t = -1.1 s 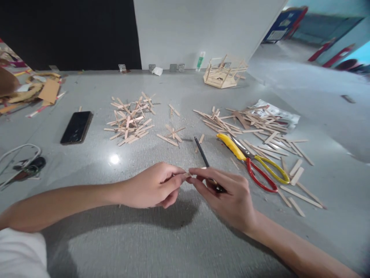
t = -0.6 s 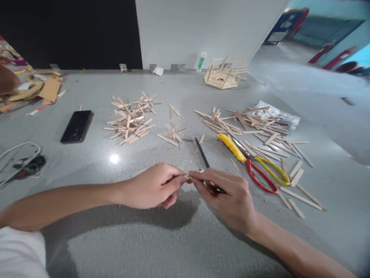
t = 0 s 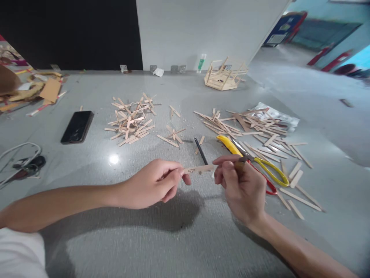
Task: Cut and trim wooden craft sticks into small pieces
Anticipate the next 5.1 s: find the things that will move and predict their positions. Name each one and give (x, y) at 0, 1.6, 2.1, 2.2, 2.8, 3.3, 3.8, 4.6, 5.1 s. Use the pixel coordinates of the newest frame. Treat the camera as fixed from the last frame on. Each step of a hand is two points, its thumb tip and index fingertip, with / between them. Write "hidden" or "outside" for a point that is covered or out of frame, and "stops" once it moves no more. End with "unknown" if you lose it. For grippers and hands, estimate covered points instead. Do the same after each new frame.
marked wooden craft stick: (198, 169) (190, 157) (194, 157) (193, 156) (191, 122) (197, 178) (199, 187) (200, 192) (203, 193)
scissors with red and yellow handles: (250, 158) (250, 158) (250, 152) (256, 147) (237, 196) (202, 215) (200, 205) (201, 209) (199, 212)
thin brown pencil: (239, 164) (197, 171) (187, 174) stops
left hand: (187, 170)/(185, 192) (184, 167)/(173, 188) (183, 167)/(176, 191) (183, 166)/(178, 188) (179, 143)/(183, 168) (191, 188)/(184, 217) (193, 196)/(185, 225) (197, 197)/(183, 228) (199, 201)/(193, 229)
right hand: (221, 160)/(215, 166) (209, 165)/(204, 168) (258, 163)/(270, 167) (262, 154)/(281, 159) (247, 204)/(208, 201) (206, 233)/(193, 208) (198, 221)/(190, 210) (196, 221)/(194, 220) (198, 225)/(193, 221)

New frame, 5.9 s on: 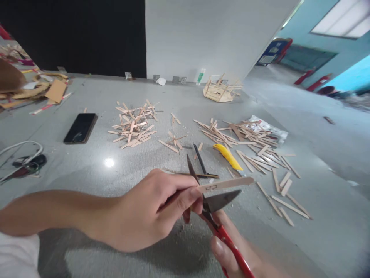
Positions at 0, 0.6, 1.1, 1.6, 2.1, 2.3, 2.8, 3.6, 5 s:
marked wooden craft stick: (215, 186) (213, 191) (206, 192) (205, 191) (208, 193) (208, 194) (201, 207) (204, 204) (204, 205)
scissors with red and yellow handles: (206, 211) (209, 205) (208, 205) (207, 205) (208, 209) (210, 209) (204, 222) stops
left hand: (205, 190)/(194, 218) (206, 197)/(194, 224) (201, 197)/(192, 224) (206, 195)/(196, 224) (227, 230)/(195, 244) (226, 240)/(191, 228) (209, 237)/(216, 181) (214, 236)/(210, 180) (213, 235)/(205, 181)
right hand: (209, 251)/(186, 215) (211, 241)/(192, 215) (208, 226)/(195, 224) (205, 220)/(194, 216) (206, 229)/(197, 231) (206, 227)/(195, 229) (214, 247)/(189, 235) (217, 240)/(198, 256) (211, 238)/(193, 254)

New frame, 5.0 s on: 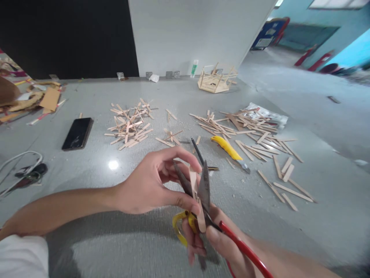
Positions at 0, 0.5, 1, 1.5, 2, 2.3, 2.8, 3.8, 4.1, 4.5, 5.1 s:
marked wooden craft stick: (197, 199) (197, 198) (208, 184) (208, 184) (208, 180) (209, 181) (206, 185) (207, 171) (208, 177) (204, 186) (204, 185)
scissors with red and yellow handles: (204, 215) (204, 214) (211, 199) (208, 201) (209, 198) (210, 198) (210, 197) (210, 195) (209, 195) (206, 199) (205, 199)
left hand: (207, 228)/(197, 176) (206, 222)/(197, 174) (214, 223)/(194, 227) (209, 207)/(193, 227) (207, 201)/(192, 221) (207, 202)/(194, 225) (200, 199)/(187, 219) (206, 192)/(189, 209) (198, 187)/(183, 213) (191, 192)/(170, 211) (190, 192)/(173, 211)
right hand: (207, 231)/(193, 247) (205, 230)/(192, 245) (213, 271)/(196, 261) (217, 275)/(193, 255) (221, 219)/(195, 224) (215, 216)/(200, 229) (213, 217)/(200, 224) (218, 222)/(193, 217) (219, 230)/(196, 221) (214, 243)/(189, 209) (214, 241)/(188, 212)

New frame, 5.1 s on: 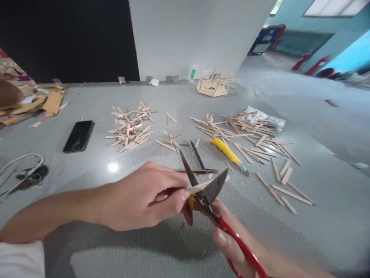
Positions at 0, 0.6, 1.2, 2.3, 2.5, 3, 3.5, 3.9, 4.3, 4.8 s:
marked wooden craft stick: (202, 186) (201, 186) (203, 192) (210, 185) (210, 186) (213, 186) (213, 193) (212, 195) (210, 196) (206, 195)
scissors with red and yellow handles: (203, 200) (204, 200) (207, 203) (209, 204) (209, 203) (212, 204) (212, 207) (213, 209) (211, 212) (210, 213)
left hand: (188, 193)/(171, 212) (190, 196)/(172, 214) (199, 202)/(189, 224) (209, 213)/(189, 229) (207, 214)/(181, 228) (206, 207)/(184, 230) (205, 212)/(179, 226) (207, 214)/(189, 233) (208, 218)/(188, 238) (210, 222)/(190, 244)
right hand: (212, 241)/(186, 213) (208, 234)/(189, 217) (208, 224)/(191, 218) (213, 241)/(189, 210) (212, 241)/(187, 202) (214, 243)/(187, 197) (209, 238)/(190, 209) (206, 227)/(195, 216) (202, 225)/(196, 222) (198, 226)/(196, 226)

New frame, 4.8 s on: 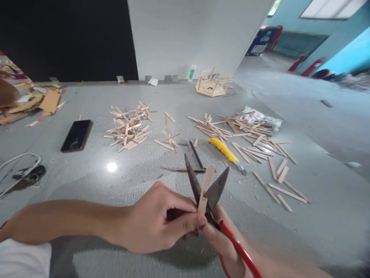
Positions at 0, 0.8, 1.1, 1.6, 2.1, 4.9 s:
marked wooden craft stick: (205, 195) (200, 185) (192, 166) (206, 185) (206, 186) (203, 183)
scissors with red and yellow handles: (208, 212) (215, 189) (218, 180) (244, 176) stops
left hand: (208, 221)/(189, 243) (207, 215)/(190, 231) (200, 189)/(187, 212) (212, 206)/(193, 227) (217, 214)/(192, 227) (211, 203)/(190, 221)

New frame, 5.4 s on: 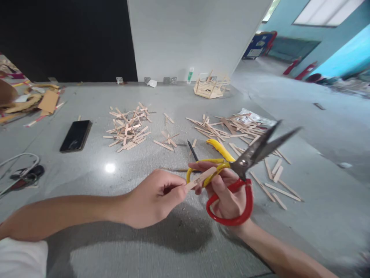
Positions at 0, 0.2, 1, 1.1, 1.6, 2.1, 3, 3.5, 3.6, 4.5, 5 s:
marked wooden craft stick: (199, 179) (199, 178) (200, 180) (193, 186) (188, 196) (167, 164) (165, 169) (161, 170) (161, 170) (170, 162) hidden
scissors with red and yellow handles: (242, 164) (246, 171) (228, 164) (220, 163) (205, 168) (203, 171) (201, 176) (198, 178) (198, 178) (199, 160) (200, 159)
left hand: (191, 191)/(166, 198) (182, 184)/(164, 192) (192, 191)/(182, 203) (192, 180)/(194, 175) (195, 183)/(188, 190) (169, 153)/(168, 162) (167, 150)/(165, 163) (168, 155)/(163, 169) (168, 155)/(163, 169) (170, 143)/(168, 155) (184, 174)/(181, 189)
right hand: (211, 173)/(198, 169) (203, 177)/(199, 177) (202, 173)/(201, 186) (195, 175)/(197, 190) (194, 184)/(192, 201) unknown

